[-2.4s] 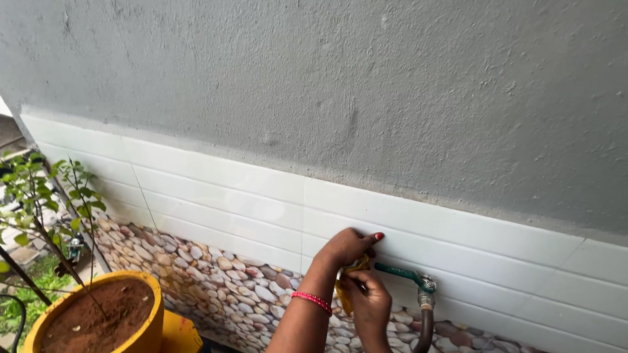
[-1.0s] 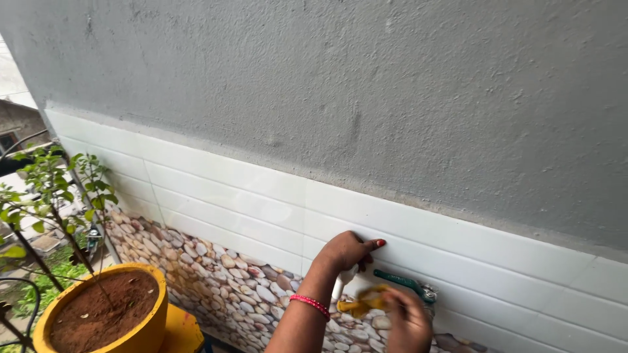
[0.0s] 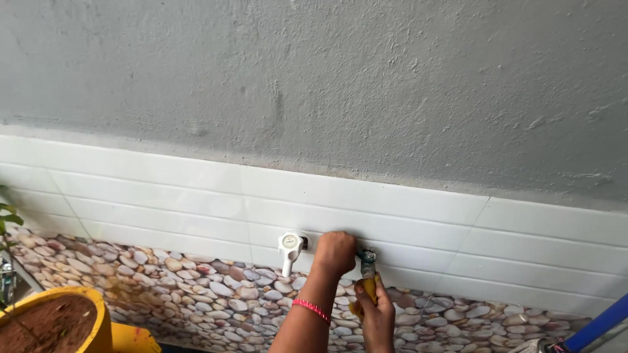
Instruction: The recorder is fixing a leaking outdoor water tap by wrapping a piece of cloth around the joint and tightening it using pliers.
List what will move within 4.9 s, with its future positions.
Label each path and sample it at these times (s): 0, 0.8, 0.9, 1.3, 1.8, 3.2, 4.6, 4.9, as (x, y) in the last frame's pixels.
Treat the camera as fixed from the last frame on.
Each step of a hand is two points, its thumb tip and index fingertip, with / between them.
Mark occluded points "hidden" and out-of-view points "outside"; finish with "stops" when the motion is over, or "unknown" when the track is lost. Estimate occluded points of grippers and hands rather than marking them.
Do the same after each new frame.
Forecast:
yellow cloth: (368, 292) (366, 290) (365, 292) (365, 307) (373, 315) (368, 327) (376, 315) (373, 328)
left hand: (345, 252)/(348, 249) (344, 259)/(342, 258) (343, 259)/(341, 259) (361, 282)/(361, 262) (358, 276)/(362, 280) (357, 284)/(363, 281) (353, 285)/(358, 286) (349, 286)/(351, 288)
right hand: (361, 286)/(369, 269) (348, 289)/(346, 297) (351, 287)/(351, 296) (361, 301)/(368, 297) (371, 313)/(368, 294) (367, 286)/(361, 287) (384, 294)/(386, 280) (376, 291)/(372, 287)

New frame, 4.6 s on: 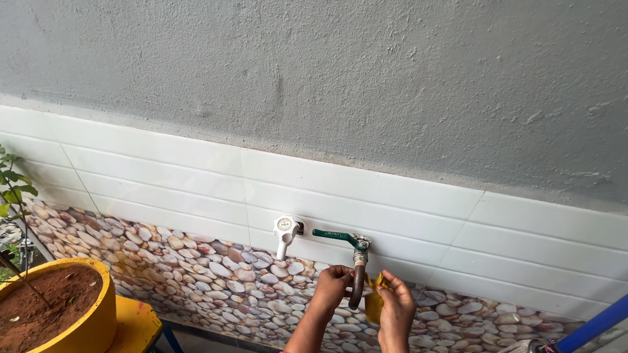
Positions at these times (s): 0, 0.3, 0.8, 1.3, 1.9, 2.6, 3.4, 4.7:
yellow cloth: (374, 302) (370, 315) (372, 307) (359, 298) (373, 308) (371, 298) (371, 308) (368, 300)
left hand: (353, 272)/(358, 274) (349, 273)/(351, 276) (349, 276)/(354, 278) (363, 275)/(347, 256) (362, 271)/(361, 264) (363, 268)/(358, 252) (368, 268)/(366, 259) (366, 259)/(369, 258)
right hand: (382, 283)/(386, 270) (375, 280)/(371, 276) (369, 271)/(364, 269) (373, 265)/(367, 263) (376, 269)/(371, 270) (373, 262)/(369, 263) (369, 270)/(366, 267) (374, 270)/(373, 266)

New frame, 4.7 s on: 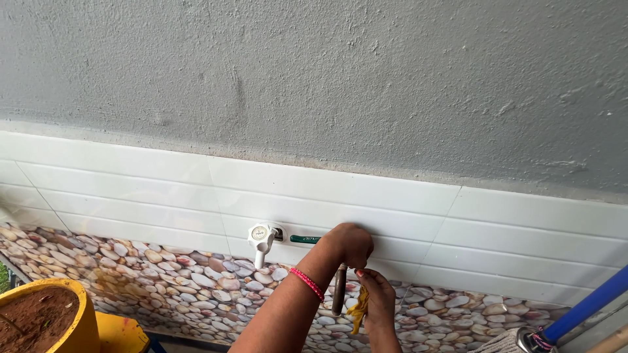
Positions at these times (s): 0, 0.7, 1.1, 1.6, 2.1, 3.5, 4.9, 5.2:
right hand: (363, 274)/(362, 269) (355, 273)/(354, 272) (355, 273)/(354, 273) (356, 278)/(354, 277) (357, 282)/(355, 279) (358, 278)/(355, 276) (351, 280)/(347, 277) (360, 278)/(357, 275)

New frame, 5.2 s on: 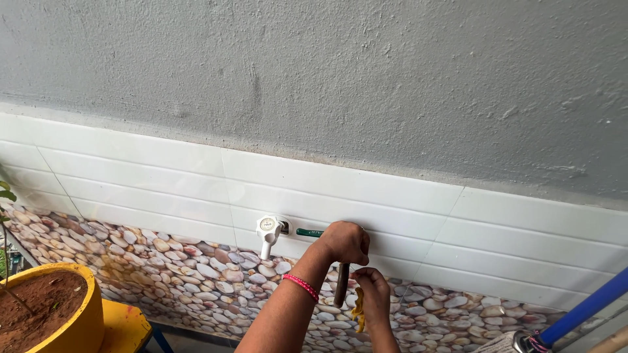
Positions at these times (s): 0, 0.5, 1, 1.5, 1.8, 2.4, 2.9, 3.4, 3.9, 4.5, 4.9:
yellow cloth: (358, 310) (359, 304) (363, 305) (361, 301) (355, 310) (354, 307) (362, 309) (366, 314) (364, 294) (338, 263) (317, 238)
left hand: (360, 261)/(358, 255) (356, 269)/(353, 265) (352, 260)/(360, 259) (357, 262)/(353, 260) (351, 261)/(350, 256) (353, 279)/(349, 266) (346, 266)/(346, 262) (343, 259)/(343, 257) (339, 261)/(335, 261) (340, 278)/(341, 267) (324, 330)/(318, 315)
right hand: (360, 274)/(357, 271) (364, 269)/(360, 265) (363, 268)/(361, 264) (368, 266)/(363, 261) (357, 272)/(351, 265) (355, 267)/(351, 267) (359, 272)/(354, 271) (367, 271)/(362, 270) (371, 277)/(372, 259) (358, 284)/(360, 272) (328, 251)/(329, 237)

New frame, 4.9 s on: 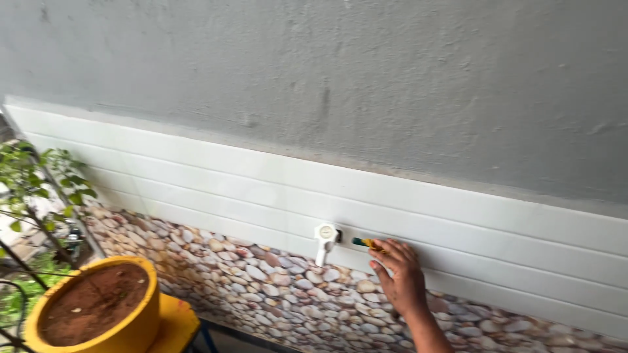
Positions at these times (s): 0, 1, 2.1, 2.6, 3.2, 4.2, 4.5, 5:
yellow cloth: (371, 244) (396, 246) hidden (398, 259) (382, 284) (375, 276) (371, 288) (376, 301)
left hand: (374, 336)/(367, 321) (387, 229)/(391, 220) (395, 220)/(392, 220) (387, 224)/(387, 229) (396, 244)/(386, 241) (395, 251)/(382, 245) stops
right hand: (382, 257)/(383, 243) (355, 242)/(355, 233) (390, 234)/(383, 240) (407, 260)/(408, 251) (401, 280)/(401, 270) (368, 281)/(386, 257) (383, 281)/(390, 262) (389, 268)/(383, 270)

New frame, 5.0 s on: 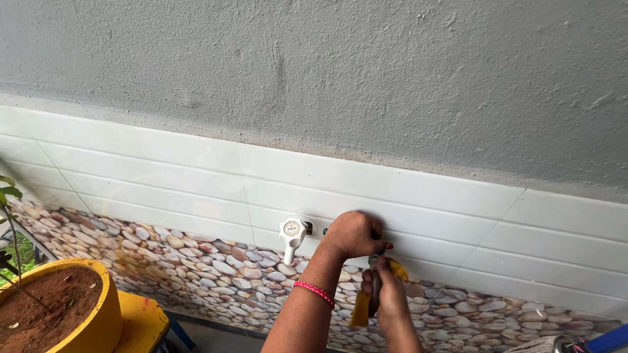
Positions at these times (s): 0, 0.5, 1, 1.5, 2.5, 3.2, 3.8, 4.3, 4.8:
yellow cloth: (367, 299) (365, 321) (385, 297) (355, 313) (374, 303) (375, 301) (376, 299) (370, 299) (373, 292)
left hand: (389, 248)/(374, 240) (387, 245)/(374, 237) (389, 242)/(374, 236) (394, 244)/(381, 237) (364, 265)/(365, 274) (392, 261)/(390, 260) (389, 251)/(397, 238) (367, 267)/(361, 267) (379, 264)/(381, 256)
right hand: (380, 262)/(373, 264) (364, 311)/(375, 283) (405, 279)/(392, 273) (380, 283)/(366, 281) (385, 280)/(382, 278) (388, 278)/(384, 276) (388, 273)/(374, 269) (373, 276)/(369, 272) (375, 271)/(373, 266)

